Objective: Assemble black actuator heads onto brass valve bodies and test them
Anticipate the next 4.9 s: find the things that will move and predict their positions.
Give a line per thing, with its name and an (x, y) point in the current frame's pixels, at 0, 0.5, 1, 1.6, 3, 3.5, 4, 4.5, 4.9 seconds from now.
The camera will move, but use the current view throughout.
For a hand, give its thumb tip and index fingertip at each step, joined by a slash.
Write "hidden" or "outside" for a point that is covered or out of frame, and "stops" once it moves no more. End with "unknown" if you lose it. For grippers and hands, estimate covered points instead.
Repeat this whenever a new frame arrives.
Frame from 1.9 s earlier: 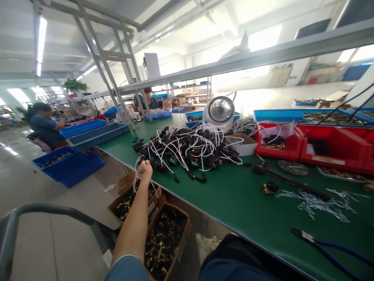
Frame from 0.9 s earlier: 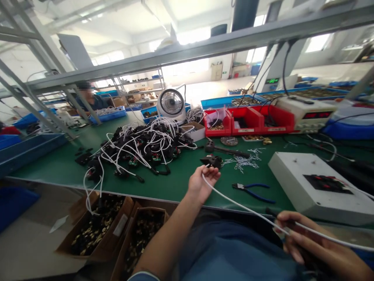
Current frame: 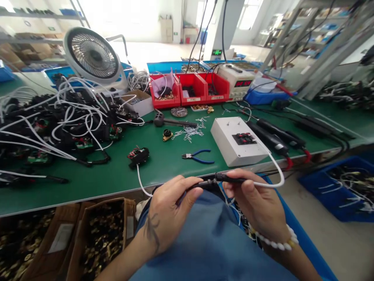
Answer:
black actuator head with white cable: (138, 157) (138, 157) (138, 157) (137, 156) (147, 191) (137, 183) (137, 168) (139, 160) (138, 171)
brass valve body with black collar: (167, 135) (167, 135) (167, 135) (167, 135) (167, 135) (167, 135) (162, 139) (184, 157) (178, 203)
white tester cable with black connector: (257, 183) (260, 182) (253, 175) (233, 181) stops
left hand: (199, 187)/(203, 182) (202, 190)/(204, 184) (205, 187)/(203, 181) (142, 152)/(130, 145) (168, 193)/(170, 181) (146, 170)/(149, 174) (153, 166)/(143, 159) (147, 157)/(146, 148) (125, 165)/(142, 148)
right hand: (245, 178)/(228, 173) (243, 181)/(233, 178) (232, 175)/(220, 178) (246, 121)/(241, 122) (176, 202)/(165, 170) (160, 184)/(153, 151) (155, 144)/(160, 137) (179, 165)/(176, 155) (172, 222)/(166, 190)

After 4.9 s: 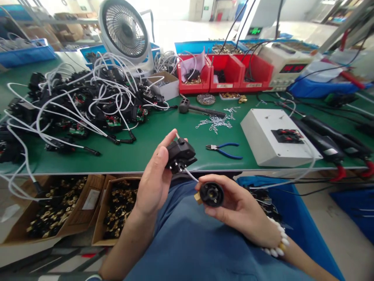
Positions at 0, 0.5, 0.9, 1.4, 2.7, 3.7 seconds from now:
black actuator head with white cable: (181, 154) (188, 158) (199, 166) (208, 153) (191, 150) (191, 157)
brass valve body with black collar: (209, 194) (205, 192) (213, 187) (215, 177) (201, 163) (208, 180)
right hand: (205, 212)/(200, 179) (209, 207)/(204, 175) (209, 198)/(207, 174) (223, 175)/(215, 163) (209, 132)/(213, 132) (221, 151)/(222, 151)

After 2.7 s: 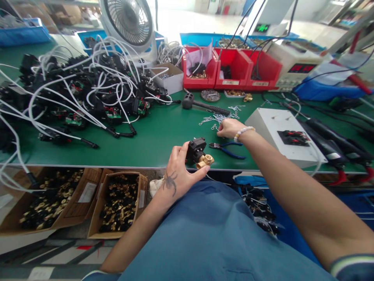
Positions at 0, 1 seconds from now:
black actuator head with white cable: (196, 148) (204, 155)
brass valve body with black collar: (204, 161) (215, 179)
left hand: (207, 166)/(192, 143) (218, 187)/(201, 145)
right hand: (212, 129)/(216, 130) (233, 150)/(233, 150)

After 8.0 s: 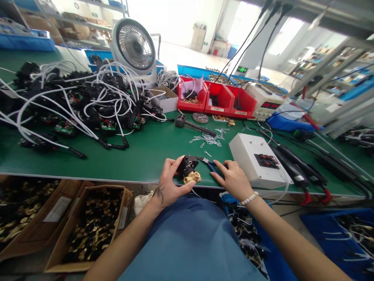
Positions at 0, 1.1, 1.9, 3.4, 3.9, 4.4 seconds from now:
black actuator head with white cable: (188, 165) (190, 166) (191, 165) (193, 167) (192, 167) (195, 169)
brass valve body with black collar: (192, 177) (194, 179) (195, 179) (197, 181) stops
blue-handled cutting pliers: (213, 166) (234, 153) (253, 150) (238, 159) (234, 166) (216, 172)
left hand: (193, 183)/(185, 157) (195, 185)/(188, 158) (196, 185)/(190, 158) (199, 187)/(193, 159) stops
right hand: (209, 172)/(212, 167) (227, 160)/(230, 153) (233, 155)/(234, 148) (231, 163)/(227, 158) (231, 165)/(228, 160) (226, 169)/(222, 166)

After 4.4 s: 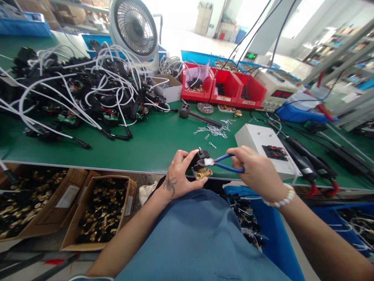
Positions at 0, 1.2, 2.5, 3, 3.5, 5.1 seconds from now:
blue-handled cutting pliers: (223, 162) (271, 145) (211, 170) (258, 149) (220, 166) (221, 159)
left hand: (204, 177)/(199, 149) (204, 175)/(198, 148) (203, 175)/(194, 164) stops
right hand: (233, 158)/(229, 155) (248, 147)/(243, 141) (203, 175)/(195, 160) (235, 153)/(235, 150) (233, 163)/(229, 161) (238, 157)/(231, 155)

